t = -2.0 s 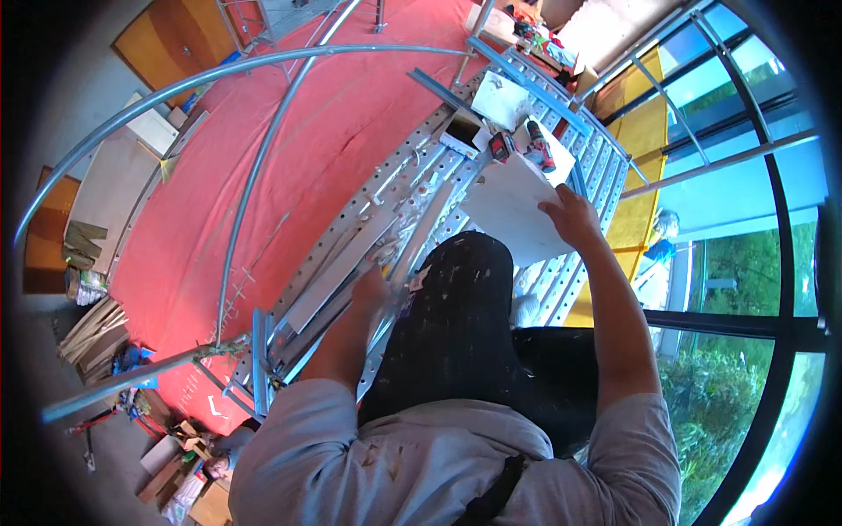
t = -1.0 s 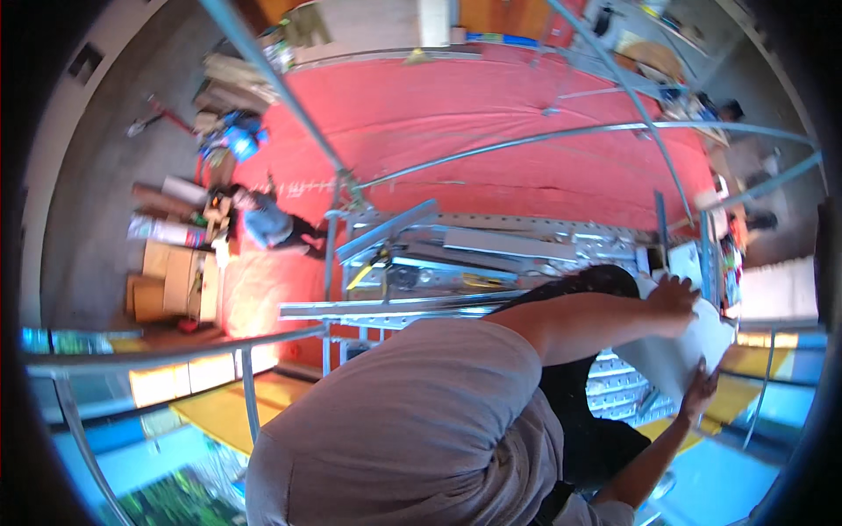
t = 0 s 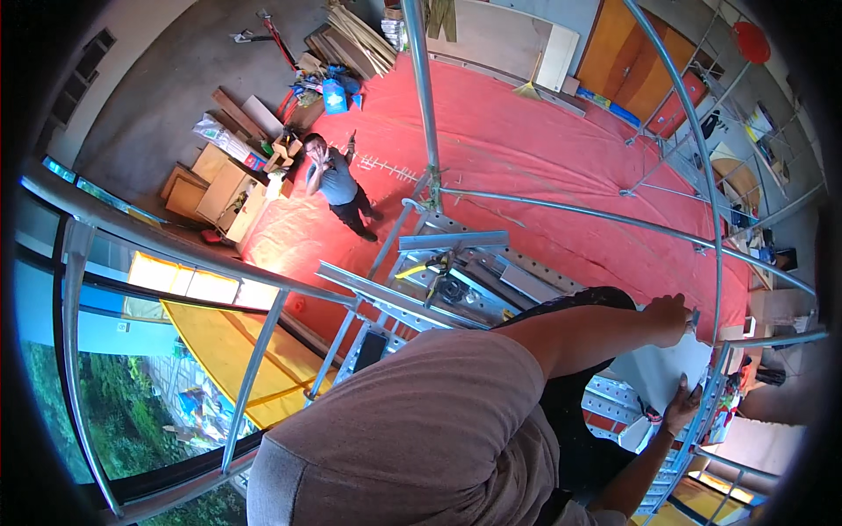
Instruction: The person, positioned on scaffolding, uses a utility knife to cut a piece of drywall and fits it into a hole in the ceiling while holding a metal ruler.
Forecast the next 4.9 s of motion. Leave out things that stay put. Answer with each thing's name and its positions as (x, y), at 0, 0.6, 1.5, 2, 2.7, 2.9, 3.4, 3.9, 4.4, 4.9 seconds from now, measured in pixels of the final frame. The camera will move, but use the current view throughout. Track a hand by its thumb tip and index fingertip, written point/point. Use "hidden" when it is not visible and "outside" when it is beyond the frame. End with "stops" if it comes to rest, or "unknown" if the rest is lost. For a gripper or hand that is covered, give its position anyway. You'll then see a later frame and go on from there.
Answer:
left hand: (690, 325)/(684, 318) (691, 328)/(686, 316) (692, 324)/(686, 316) (691, 323)/(685, 315) (693, 325)/(688, 318) (692, 328)/(686, 321) (694, 328)/(684, 322) (694, 329)/(687, 322) (692, 332)/(691, 313) (730, 335)/(730, 311)

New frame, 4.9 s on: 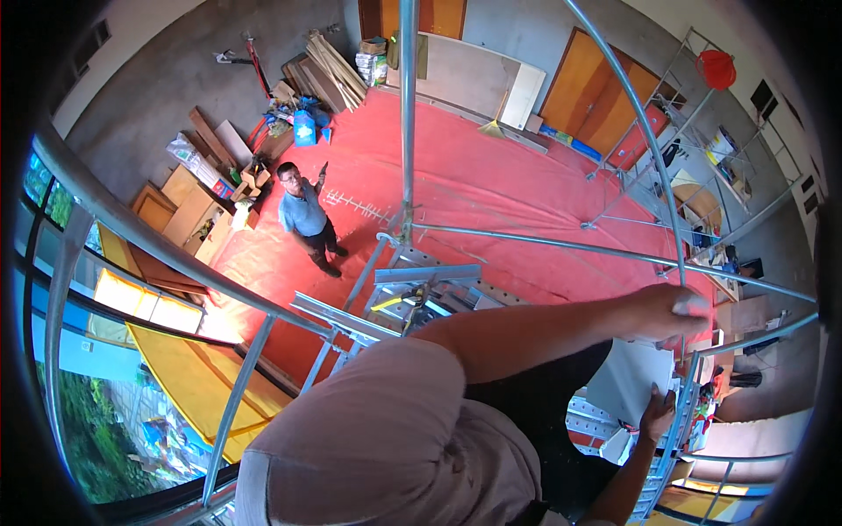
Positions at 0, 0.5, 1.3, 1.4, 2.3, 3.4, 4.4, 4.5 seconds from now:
white drywall piece: (631, 377) (633, 390) (623, 395) (623, 399) (618, 399) (615, 399) (654, 442) (653, 444)
left hand: (701, 332)/(699, 315) (613, 369)/(627, 363) (473, 328)/(460, 324) (447, 347)/(431, 338) (425, 238)/(436, 248) (437, 328)/(423, 321) (694, 414)/(682, 408) (693, 416)/(681, 411)
right hand: (659, 385)/(662, 393) (657, 394)/(662, 401) (650, 397)/(655, 403) (652, 401)/(656, 406) (647, 402)/(652, 409) (645, 400)/(651, 404) (669, 463)/(667, 472) (668, 466)/(666, 475)

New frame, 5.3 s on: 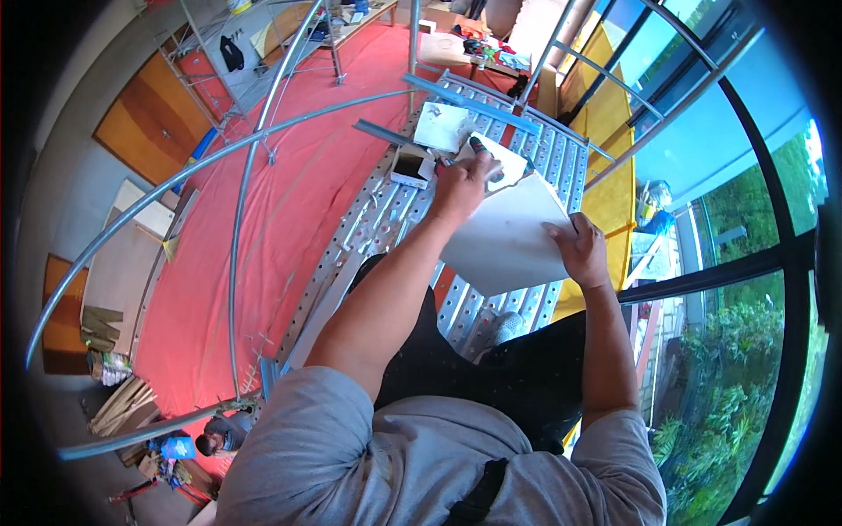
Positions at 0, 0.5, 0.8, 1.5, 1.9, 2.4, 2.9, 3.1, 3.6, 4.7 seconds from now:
white drywall piece: (508, 233) (516, 236) (506, 231) (447, 219) (398, 249) (408, 263) (399, 260) (390, 259) (408, 252) (405, 253)
yellow utility knife: (340, 357) (340, 357) (340, 357) (340, 357) (340, 357) (340, 357) (353, 323) (359, 306) (376, 280) (373, 275)
left hand: (481, 151)/(481, 165) (465, 182)/(454, 180) (456, 189)/(448, 181) (384, 199)/(382, 201) (348, 361)/(346, 357) (349, 371)/(345, 360) (352, 338)/(345, 329) (360, 314)/(356, 309) (376, 284)/(368, 278) (371, 283)/(368, 283)
right hand: (545, 224)/(562, 223) (568, 225)/(580, 232) (561, 215)/(574, 225) (491, 191)/(503, 189) (418, 233)/(433, 224) (424, 253)/(436, 236) (411, 256)/(421, 240) (410, 254)/(416, 236) (423, 244)/(432, 222) (420, 247)/(430, 227)

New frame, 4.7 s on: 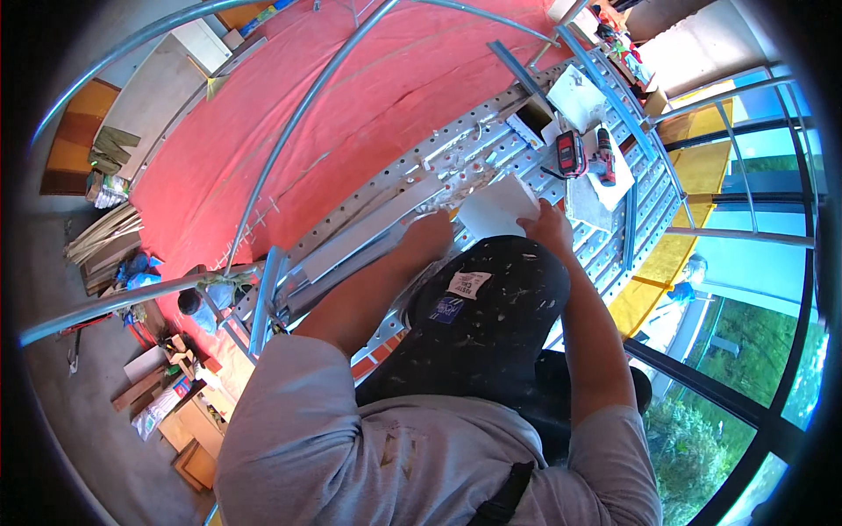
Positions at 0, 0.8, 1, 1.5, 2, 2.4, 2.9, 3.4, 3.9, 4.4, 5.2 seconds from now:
yellow utility knife: (451, 214) (443, 218) (447, 212) (447, 205) (454, 200) (443, 207) (434, 215) (438, 214) (436, 209) (450, 217) (410, 231)
left hand: (445, 223)/(439, 220) (436, 230)/(430, 224) (442, 219)/(435, 215) (443, 216)/(437, 209) (453, 213)/(439, 208) (446, 215)/(430, 213) (433, 223)/(425, 218) (434, 221)/(428, 217) (433, 217)/(429, 213) (445, 221)/(437, 219) (414, 235)/(403, 230)
right hand: (520, 216)/(539, 201) (523, 210)/(539, 193) (521, 208)/(536, 191) (517, 202)/(531, 185) (515, 201)/(530, 184) (522, 202)/(538, 184) (521, 201)/(536, 182) (515, 198)/(529, 179) (515, 197)/(530, 178) (520, 204)/(536, 184) (520, 208)/(538, 188)

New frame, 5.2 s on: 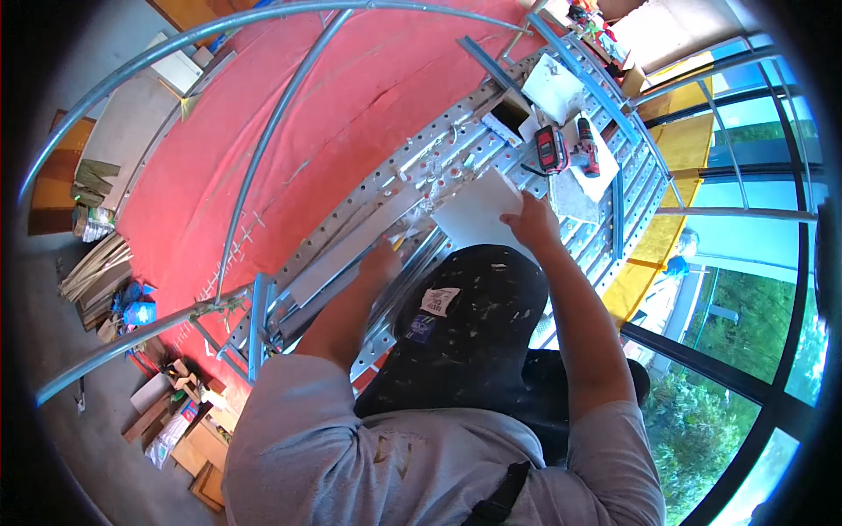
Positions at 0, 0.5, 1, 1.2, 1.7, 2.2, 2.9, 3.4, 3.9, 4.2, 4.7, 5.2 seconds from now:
white drywall piece: (482, 214) (494, 219) (483, 218) (478, 216) (505, 224) (576, 227) (581, 241) (577, 252) (584, 255) (594, 252) (586, 232) (614, 221)
yellow utility knife: (397, 243) (471, 206) (428, 216) (416, 230) hidden hidden hidden hidden hidden hidden hidden hidden
left hand: (402, 247)/(391, 243) (471, 216)/(460, 205) (430, 226)/(420, 220) (419, 236)/(412, 229) (424, 220)/(411, 217) (481, 162)/(481, 159) (593, 212)/(588, 159) (574, 214)/(569, 176) (592, 222)/(586, 185) (606, 226)/(598, 191) (606, 223)/(604, 192) (611, 196)/(598, 162)
right hand: (507, 215)/(524, 192) (509, 225)/(529, 209) (507, 220)/(526, 202) (505, 219)/(524, 200) (533, 229)/(545, 212) (623, 250)/(635, 230) (638, 236)/(635, 219) (651, 224)/(635, 221) (652, 225)/(637, 220) (662, 225)/(646, 222) (647, 210)/(638, 213) (664, 237)/(660, 234)

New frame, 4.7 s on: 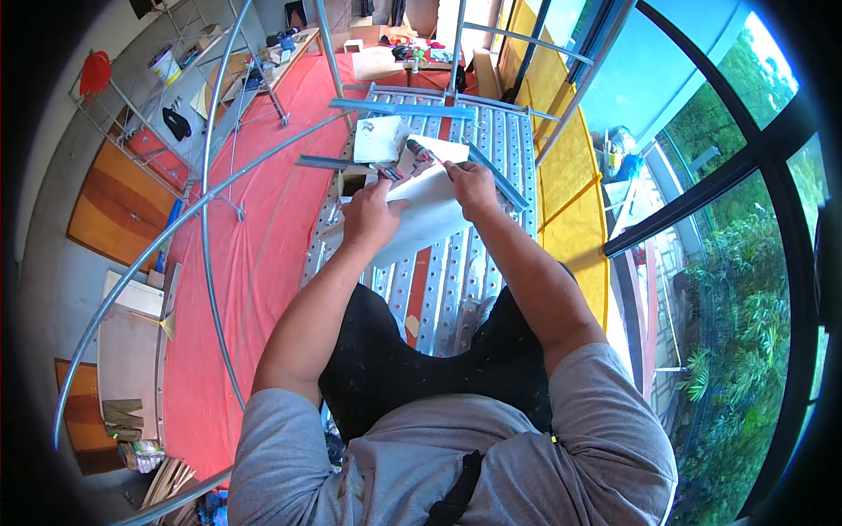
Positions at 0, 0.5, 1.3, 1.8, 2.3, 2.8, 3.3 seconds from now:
white drywall piece: (410, 217) (415, 193) (418, 209) (405, 205) (394, 183) (413, 199) (410, 209)
left hand: (406, 200)/(390, 184) (391, 183)/(371, 173) (400, 198)/(383, 185) (397, 199)/(389, 185) (377, 180)/(362, 168) (373, 184)/(355, 174) (379, 196)/(370, 182)
right hand: (445, 161)/(450, 168) (488, 161)/(491, 161) (448, 169)/(447, 170) (449, 177)/(451, 178) (509, 165)/(509, 165) (470, 151)/(463, 154) (442, 181)/(442, 173)

